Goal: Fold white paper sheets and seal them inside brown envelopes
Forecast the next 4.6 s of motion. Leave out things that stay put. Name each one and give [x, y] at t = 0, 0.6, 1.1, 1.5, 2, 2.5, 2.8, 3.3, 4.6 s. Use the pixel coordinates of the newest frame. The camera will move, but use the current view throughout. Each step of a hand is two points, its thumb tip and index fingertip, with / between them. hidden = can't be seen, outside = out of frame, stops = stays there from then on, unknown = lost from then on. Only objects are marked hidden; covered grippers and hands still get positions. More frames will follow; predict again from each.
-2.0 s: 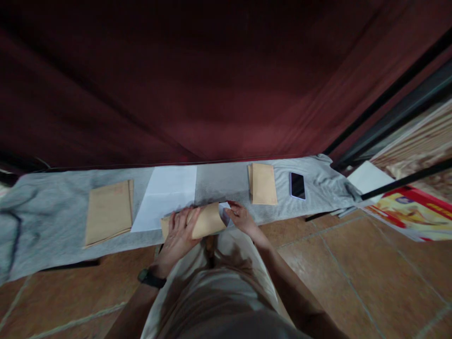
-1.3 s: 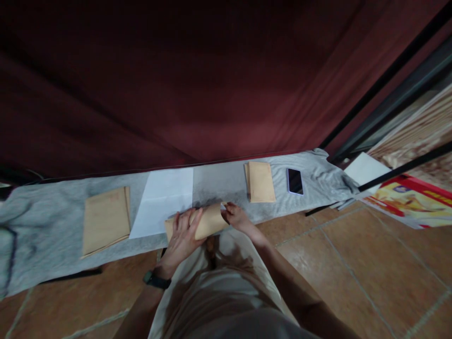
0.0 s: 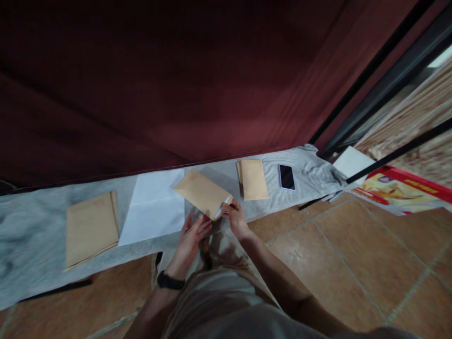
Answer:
left hand: [204, 218]/[196, 210] [215, 218]/[207, 209] unknown
right hand: [223, 205]/[226, 204] [219, 209]/[222, 209] [218, 211]/[223, 212] [219, 210]/[224, 212] [229, 209]/[226, 207] [223, 213]/[217, 207] [222, 214]/[217, 207] [223, 213]/[217, 208] [225, 210]/[221, 207]

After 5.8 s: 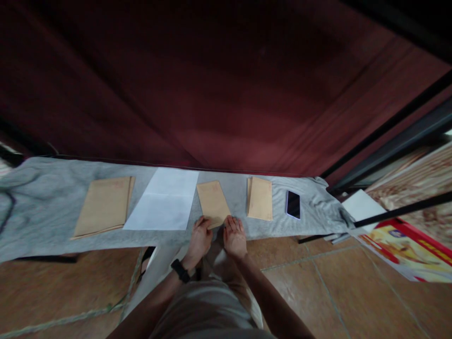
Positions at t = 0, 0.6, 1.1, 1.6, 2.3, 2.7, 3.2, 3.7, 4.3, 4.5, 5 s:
brown envelope: [214, 203] [222, 190] [221, 201] [222, 202] stops
left hand: [208, 231]/[214, 222] [227, 216]/[224, 202] [219, 228]/[224, 220] [222, 226]/[225, 217] [233, 198]/[233, 191] [229, 203]/[233, 195] [225, 229]/[234, 216] [222, 244]/[226, 229] [214, 247]/[217, 231] stops
right hand: [225, 230]/[224, 219] [228, 213]/[225, 217] [223, 222]/[219, 228] [227, 232]/[224, 219] [223, 231]/[224, 216] [225, 230]/[225, 217] [228, 229]/[229, 214] [226, 235]/[225, 221] [219, 242]/[218, 227] [220, 242]/[219, 228] [235, 238]/[233, 224]

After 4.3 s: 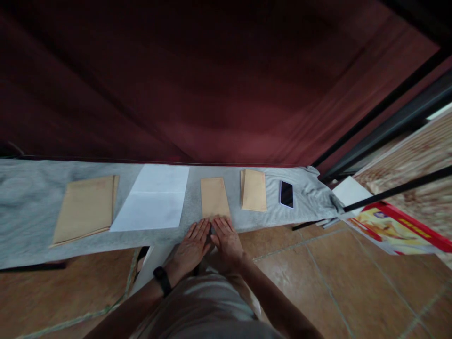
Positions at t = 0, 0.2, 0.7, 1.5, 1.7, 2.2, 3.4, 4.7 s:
brown envelope: [215, 199] [215, 200] [215, 200] [214, 198] [215, 195] [218, 187] [212, 198] [211, 198]
left hand: [209, 243]/[212, 226] [209, 243]/[213, 226] [210, 243]/[212, 227] [207, 220]/[208, 211] [210, 217]/[211, 210] [220, 218]/[215, 208] unknown
right hand: [214, 238]/[212, 222] [214, 237]/[213, 223] [229, 232]/[227, 219] [217, 229]/[216, 214] [220, 224]/[218, 209] [229, 211]/[223, 214] [220, 230]/[218, 217] [221, 230]/[219, 217]

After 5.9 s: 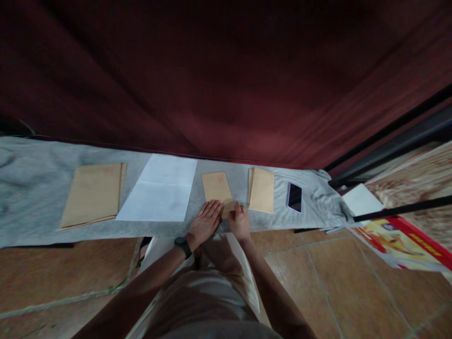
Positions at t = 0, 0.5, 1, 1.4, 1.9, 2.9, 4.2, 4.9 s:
brown envelope: [218, 193] [221, 188] [216, 188] [218, 194] [219, 194] [218, 195] [263, 186] [262, 191]
left hand: [218, 218]/[223, 206] [227, 219]/[227, 211] [219, 208]/[218, 209] [222, 215]/[222, 217] [223, 222]/[225, 209] [227, 189]/[227, 180] [225, 210]/[227, 204] [161, 202]/[133, 197]
right hand: [232, 213]/[234, 203] [232, 204]/[230, 203] [230, 210]/[230, 202] [229, 211]/[230, 205] [231, 214]/[230, 208] [226, 221]/[224, 209] [276, 197]/[274, 196] [238, 209]/[236, 203]

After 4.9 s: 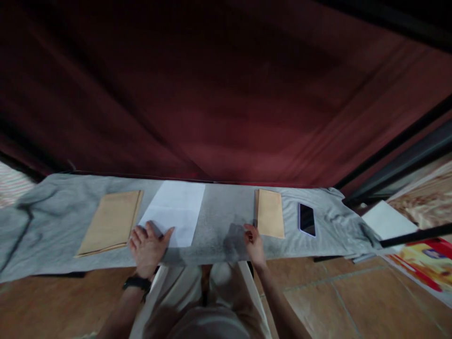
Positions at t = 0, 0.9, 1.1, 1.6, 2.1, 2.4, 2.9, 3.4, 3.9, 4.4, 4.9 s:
white paper sheet: [174, 211] [205, 217] [213, 223] [214, 222] [213, 223] [213, 223] [212, 223] [214, 221] [215, 222] [214, 225] [214, 230]
right hand: [247, 234]/[244, 227] [224, 235]/[224, 224] [234, 239]/[231, 234] [229, 228]/[228, 218] [217, 221]/[220, 210] [221, 221]/[225, 210] [221, 221]/[225, 209] [221, 221]/[225, 209] [224, 226]/[225, 215] [248, 256]/[233, 247] [248, 262]/[232, 251]

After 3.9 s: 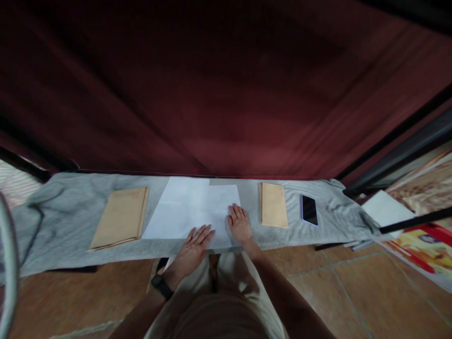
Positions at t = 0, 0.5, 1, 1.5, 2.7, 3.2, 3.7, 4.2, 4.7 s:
left hand: [203, 247]/[215, 234] [197, 256]/[213, 246] [188, 251]/[205, 236] [194, 251]/[211, 240] [191, 246]/[207, 239] [193, 237]/[203, 230] [197, 244]/[203, 243] [199, 216]/[198, 222] [201, 209]/[196, 213]
right hand: [229, 218]/[230, 208] [254, 245]/[240, 237] [254, 251]/[239, 241] [253, 251]/[240, 239] [250, 243]/[239, 237] [244, 233]/[238, 229] [245, 238]/[238, 237] [240, 214]/[241, 218] [238, 208]/[242, 213]

